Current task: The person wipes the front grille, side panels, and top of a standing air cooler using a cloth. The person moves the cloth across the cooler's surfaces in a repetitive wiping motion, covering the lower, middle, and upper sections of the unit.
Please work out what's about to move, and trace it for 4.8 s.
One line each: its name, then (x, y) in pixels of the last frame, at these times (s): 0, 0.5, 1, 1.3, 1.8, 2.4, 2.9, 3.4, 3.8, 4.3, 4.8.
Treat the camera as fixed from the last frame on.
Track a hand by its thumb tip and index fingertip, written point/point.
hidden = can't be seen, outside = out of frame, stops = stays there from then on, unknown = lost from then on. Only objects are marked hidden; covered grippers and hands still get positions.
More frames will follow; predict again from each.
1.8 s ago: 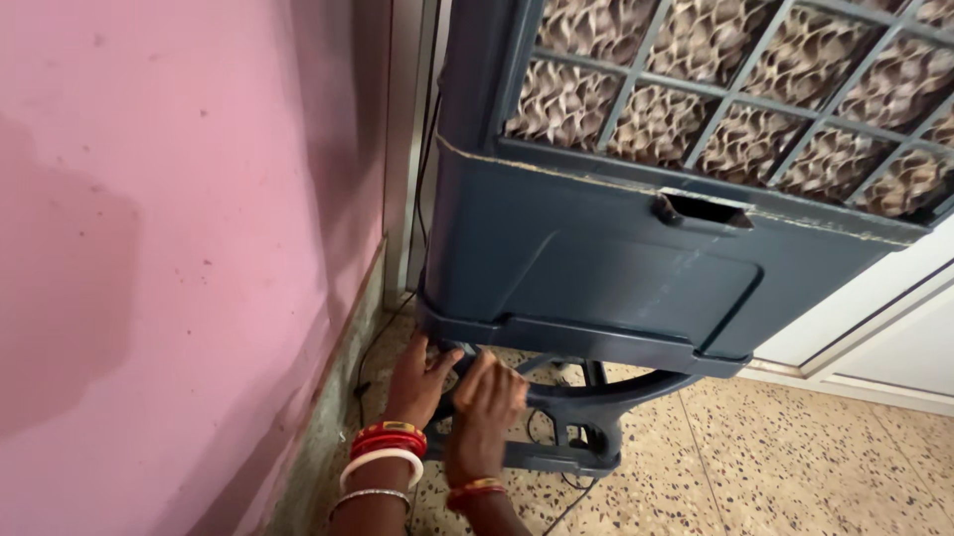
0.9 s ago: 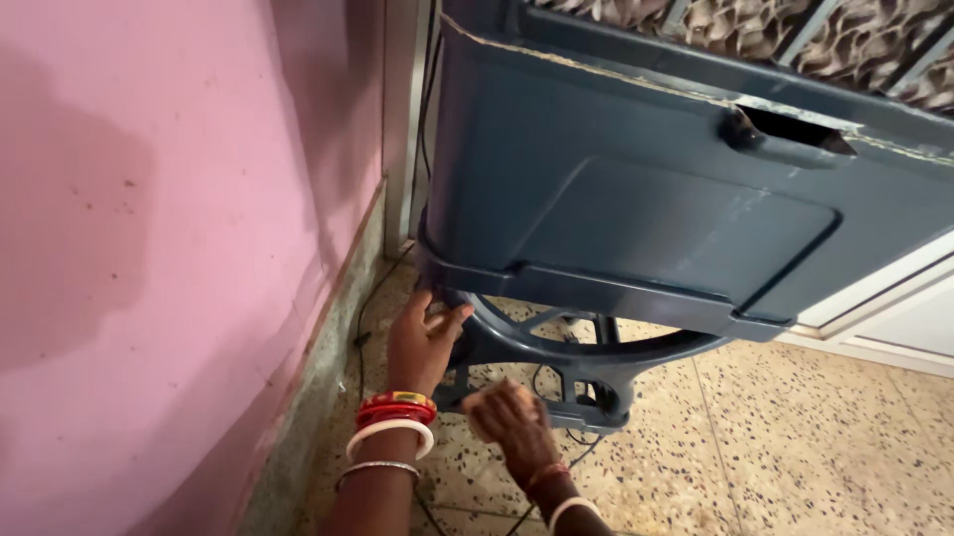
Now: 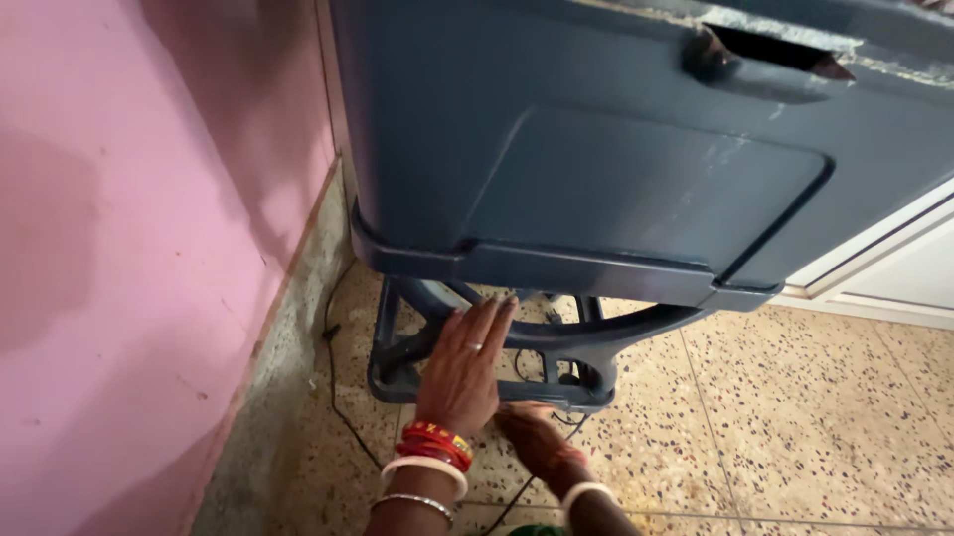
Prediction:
orange cloth: (522, 409) (626, 411) (613, 370) (601, 356) (713, 345) outside outside (944, 121) (769, 117) (716, 154) (658, 166)
left hand: (481, 360)/(510, 296) (515, 381)/(541, 302) (525, 371)/(559, 298) (513, 404)/(529, 327) (501, 413)/(510, 367) (707, 215)/outside (705, 250)/outside (699, 235)/outside (651, 217)/outside (606, 213)/outside (591, 212)/outside
right hand: (511, 431)/(490, 413) (610, 414)/(623, 400) (606, 365)/(616, 351) (590, 357)/(603, 342) (701, 349)/(722, 331) (950, 79)/outside (914, 174)/outside (887, 203)/(952, 97) (716, 220)/(752, 106) (718, 233)/(684, 145) (668, 243)/(605, 172)

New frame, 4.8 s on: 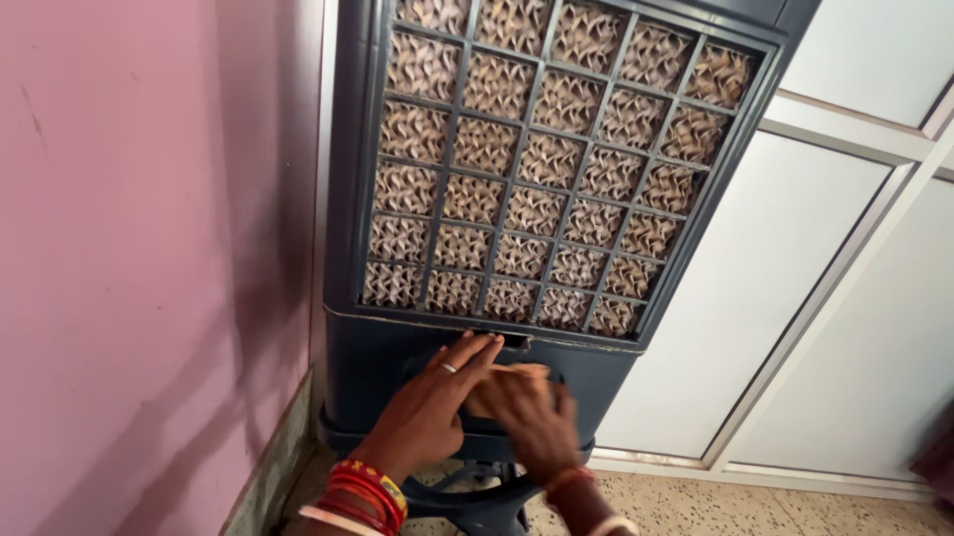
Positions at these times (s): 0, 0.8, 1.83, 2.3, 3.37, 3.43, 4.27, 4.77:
dark grey air cooler with stand: (522, 223) (522, 223) (522, 223) (522, 223) (537, 160) (543, 171) (539, 190) (589, 151)
orange cloth: (510, 380) (496, 372) (564, 391) (645, 226) outside outside outside outside
left hand: (440, 417)/(502, 334) (438, 412)/(490, 328) (433, 411)/(461, 341) (463, 307)/(493, 219) outside outside unknown
right hand: (523, 422)/(482, 384) (491, 411)/(465, 375) (565, 415)/(540, 377) (635, 277)/(655, 214) outside outside outside outside

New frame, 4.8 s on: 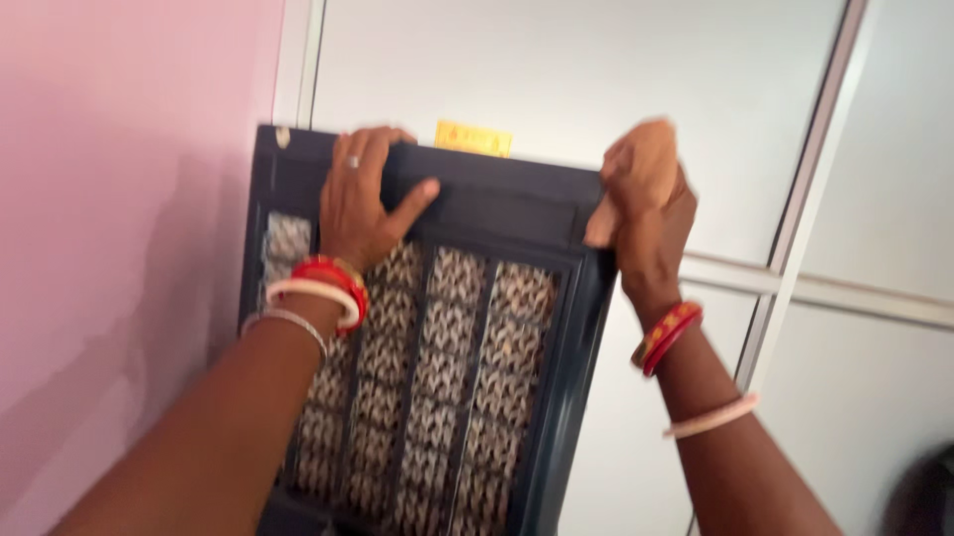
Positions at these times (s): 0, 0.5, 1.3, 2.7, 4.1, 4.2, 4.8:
dark grey air cooler with stand: (425, 380) (406, 359) (439, 371) (465, 392) (488, 341) (490, 341) (499, 370)
orange cloth: (641, 167) (625, 166) (677, 149) (660, 144) (627, 174) (688, 175) (684, 186)
left hand: (436, 184)/(406, 146) (644, 257)/(624, 176) (664, 255)/(658, 172) (563, 197)/(496, 99) (426, 165)/(380, 106) (429, 169)/(388, 120) (447, 177)/(400, 123)
right hand: (614, 177)/(618, 166) (615, 173)/(594, 187) (660, 169)/(647, 196) (637, 146)/(631, 187) (603, 192)/(634, 177) (639, 191)/(661, 186) (650, 204)/(668, 198)

